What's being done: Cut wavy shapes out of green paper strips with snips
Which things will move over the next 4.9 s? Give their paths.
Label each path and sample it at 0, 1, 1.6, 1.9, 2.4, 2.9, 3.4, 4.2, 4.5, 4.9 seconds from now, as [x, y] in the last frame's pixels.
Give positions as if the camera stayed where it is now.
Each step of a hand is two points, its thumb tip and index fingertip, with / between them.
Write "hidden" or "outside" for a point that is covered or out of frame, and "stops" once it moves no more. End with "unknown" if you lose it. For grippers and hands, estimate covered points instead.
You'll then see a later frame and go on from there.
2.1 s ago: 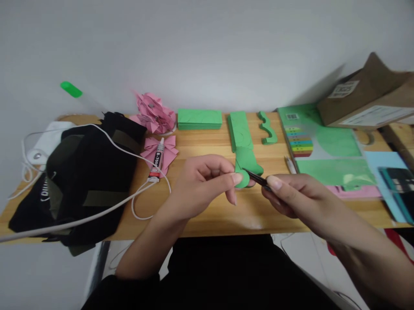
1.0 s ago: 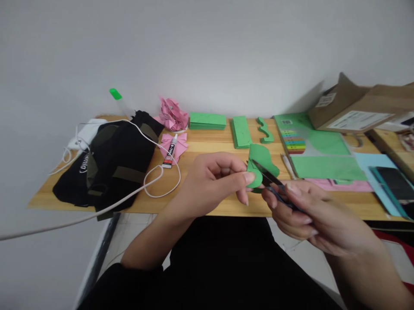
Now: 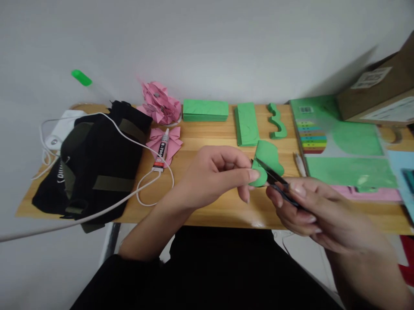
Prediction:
blue-handled thread snips: [277, 183] [274, 177] [272, 178] [273, 179] [273, 182] [272, 183] [270, 187] [265, 189] [266, 190] [274, 190]
layered wavy green paper cutout: [266, 163] [262, 158] [260, 159] [261, 160] [263, 163] [261, 165] [260, 168] [254, 171] [255, 172] [253, 166]
left hand: [277, 174]/[252, 189] [274, 169]/[250, 180] [270, 175]/[246, 184] [262, 180]/[246, 183] [258, 180]/[246, 184] [252, 183]/[243, 187] [251, 188]/[241, 190] [249, 187]/[233, 190] [252, 189]/[237, 191] [252, 177]/[237, 181]
right hand: [288, 183]/[280, 210] [282, 174]/[277, 203] [280, 174]/[275, 204] [280, 174]/[273, 203] [284, 180]/[281, 208] [279, 182]/[281, 210] [276, 184]/[280, 213] [269, 185]/[271, 213] [270, 185]/[272, 215] [281, 187]/[270, 212]

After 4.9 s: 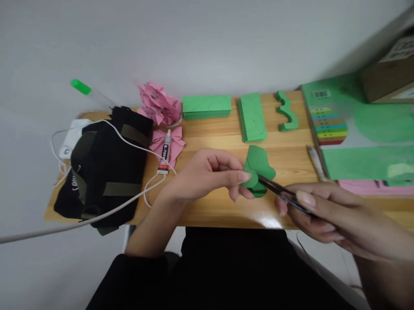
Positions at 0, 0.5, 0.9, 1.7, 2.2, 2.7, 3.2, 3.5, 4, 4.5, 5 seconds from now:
blue-handled thread snips: [285, 194] [312, 158] [318, 162] [324, 155] [290, 191] [297, 196] [294, 192] [295, 194] [290, 198] [286, 193] [283, 190]
layered wavy green paper cutout: [259, 170] [272, 178] [271, 187] [270, 178] [267, 153] [277, 161] [282, 165] [283, 167] [279, 173] [277, 170] [276, 168]
left hand: [259, 182]/[242, 186] [280, 195]/[255, 194] [276, 197]/[260, 201] [267, 172]/[255, 184] [265, 157]/[259, 169] [281, 171]/[268, 182] [294, 176]/[273, 193] [296, 179]/[274, 194] [294, 186]/[271, 199] [291, 181]/[267, 195] [283, 177]/[267, 192]
right hand: [293, 192]/[281, 217] [296, 174]/[284, 173] [280, 175]/[288, 186] [299, 166]/[295, 172] [299, 188]/[278, 211] [296, 182]/[280, 210] [294, 181]/[279, 210] [297, 184]/[281, 212] [291, 189]/[298, 225] [288, 185]/[298, 222] [287, 182]/[293, 223]

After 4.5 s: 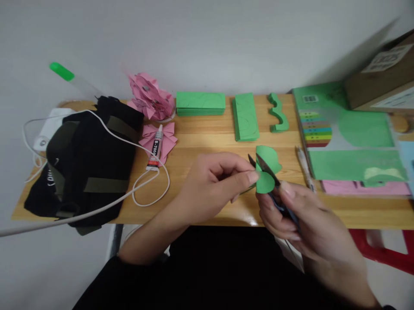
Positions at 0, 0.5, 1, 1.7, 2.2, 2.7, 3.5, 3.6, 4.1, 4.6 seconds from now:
blue-handled thread snips: [275, 190] [272, 187] [269, 184] [259, 178] [249, 166] [246, 163] [249, 169] [250, 168] [260, 174] [374, 166]
layered wavy green paper cutout: [267, 167] [267, 165] [262, 164] [252, 162] [244, 153] [240, 157] [239, 161] stops
small green paper offcut: hidden hidden hidden hidden hidden hidden [233, 169] [236, 171] [243, 178] [346, 173]
left hand: [280, 177]/[257, 192] [273, 174]/[257, 189] [254, 171]/[254, 185] [247, 167]/[245, 177] [245, 151]/[238, 162] [240, 154]/[237, 158] [233, 165]/[230, 172] [235, 168]/[232, 175] [242, 176]/[239, 183] [258, 166]/[257, 173]
right hand: [277, 181]/[285, 218] [277, 179]/[280, 220] [269, 177]/[268, 212] [257, 170]/[266, 206] [248, 157]/[249, 187] [243, 153]/[246, 178] [249, 158]/[241, 179] [246, 162]/[245, 181] [243, 180]/[248, 186] [343, 168]/[345, 178]

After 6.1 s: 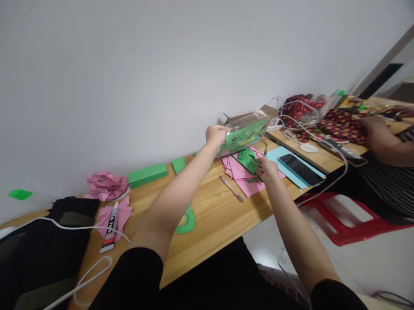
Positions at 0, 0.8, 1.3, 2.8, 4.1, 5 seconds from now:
blue-handled thread snips: hidden [226, 196] [218, 193] [214, 186] stops
layered wavy green paper cutout: [188, 220] [188, 220] [188, 220] [191, 212] [183, 200] [183, 201]
plastic pack of colored paper: [245, 135] [239, 161] stops
left hand: [233, 129]/[229, 129] [176, 197]/[183, 193] [169, 184]/[173, 178] [184, 202]/[185, 194] [176, 205]/[177, 203] [177, 204]/[175, 211]

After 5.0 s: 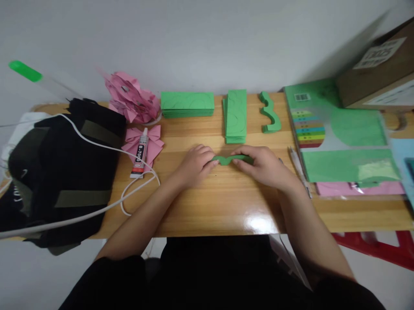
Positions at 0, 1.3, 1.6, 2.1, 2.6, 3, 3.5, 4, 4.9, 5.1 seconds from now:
layered wavy green paper cutout: [225, 160] [235, 171] [234, 172] [227, 171] [226, 167] [227, 168] [232, 167] [232, 172] [233, 152] [232, 143]
left hand: [219, 162]/[213, 168] [225, 173]/[210, 189] [224, 175]/[209, 189] [215, 168]/[194, 181] [214, 164]/[194, 178] [215, 167]/[197, 179] [219, 172]/[207, 183] [220, 174]/[207, 185] [208, 152]/[215, 172] [224, 144]/[224, 161]
right hand: [233, 161]/[228, 161] [239, 162]/[240, 163] [238, 163]/[240, 165] [239, 161]/[242, 172] [239, 161]/[240, 170] [239, 162]/[238, 168] [236, 150]/[247, 165] [236, 163]/[230, 163] [244, 151]/[238, 146] [244, 144]/[242, 137]

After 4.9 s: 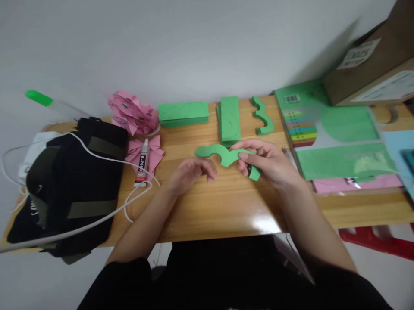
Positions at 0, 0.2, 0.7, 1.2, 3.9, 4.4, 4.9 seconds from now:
layered wavy green paper cutout: [228, 157] [225, 148] [226, 149] [231, 140] [258, 111] [258, 114] [260, 116]
left hand: [202, 159]/[212, 177] [217, 151]/[220, 165] [220, 147]/[221, 156] [226, 136]/[226, 146] [251, 113]/[248, 104] [240, 111]/[236, 105] [274, 75]/[267, 82]
right hand: [236, 156]/[231, 151] [235, 150]/[234, 142] [232, 151]/[230, 147] [237, 142]/[243, 149] [256, 117]/[259, 112] [256, 117]/[259, 112] [256, 98]/[258, 95]

